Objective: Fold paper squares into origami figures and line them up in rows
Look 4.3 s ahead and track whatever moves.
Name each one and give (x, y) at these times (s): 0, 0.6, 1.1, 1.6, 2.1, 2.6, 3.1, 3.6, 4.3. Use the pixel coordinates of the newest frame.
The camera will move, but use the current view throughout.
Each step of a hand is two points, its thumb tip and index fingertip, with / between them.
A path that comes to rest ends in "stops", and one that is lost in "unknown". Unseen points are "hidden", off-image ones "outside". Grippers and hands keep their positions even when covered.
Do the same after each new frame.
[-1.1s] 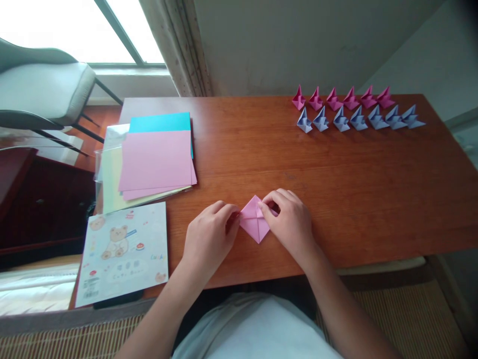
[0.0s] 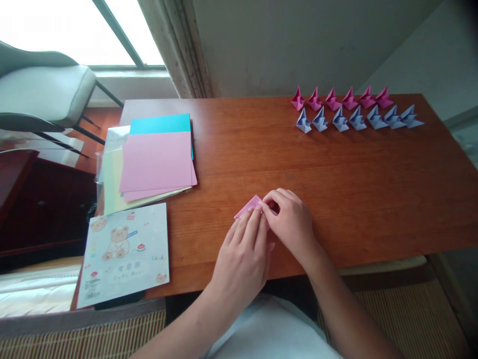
left hand: (267, 243)/(267, 217) (268, 241)/(264, 211) (267, 239)/(263, 212) (263, 235)/(263, 215) (266, 240)/(262, 215) (272, 251)/(263, 214) (247, 249)/(244, 218) (253, 247)/(253, 226) (260, 241)/(260, 221)
right hand: (263, 203)/(266, 211) (262, 201)/(266, 209) (266, 203)/(266, 208) (279, 210)/(265, 207) (280, 231)/(269, 217) (280, 232)/(269, 217) (280, 232)/(268, 217) (276, 220)/(267, 220) (270, 216)/(275, 216)

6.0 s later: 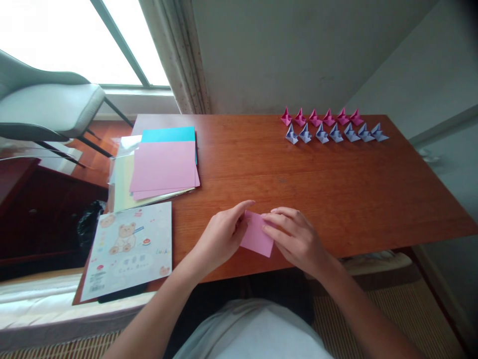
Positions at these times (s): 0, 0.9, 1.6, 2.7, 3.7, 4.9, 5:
folded pink origami paper: (257, 233) (258, 226) (257, 216) stops
left hand: (245, 220)/(255, 206) (249, 239)/(254, 232) (248, 224)/(256, 215) (256, 243)/(265, 220) (260, 239)/(263, 218) stops
right hand: (275, 234)/(259, 232) (273, 233)/(264, 231) (267, 220)/(263, 221) (266, 215)/(267, 219) (269, 216)/(264, 219) (258, 205)/(253, 207) (258, 206)/(253, 207)

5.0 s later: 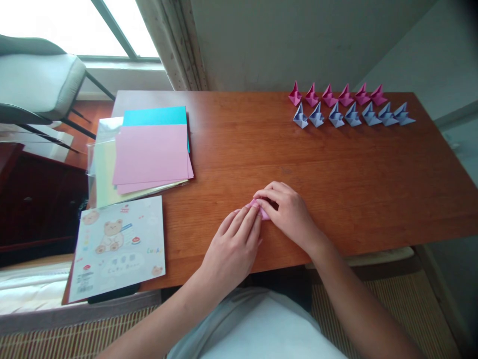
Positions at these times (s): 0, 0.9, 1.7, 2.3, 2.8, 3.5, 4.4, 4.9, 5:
left hand: (258, 237)/(262, 215) (240, 218)/(241, 216) (265, 251)/(265, 222) (283, 263)/(267, 219) (284, 262)/(268, 218) (242, 244)/(252, 223) (251, 251)/(244, 217) (239, 223)/(237, 222) (240, 220)/(237, 221)

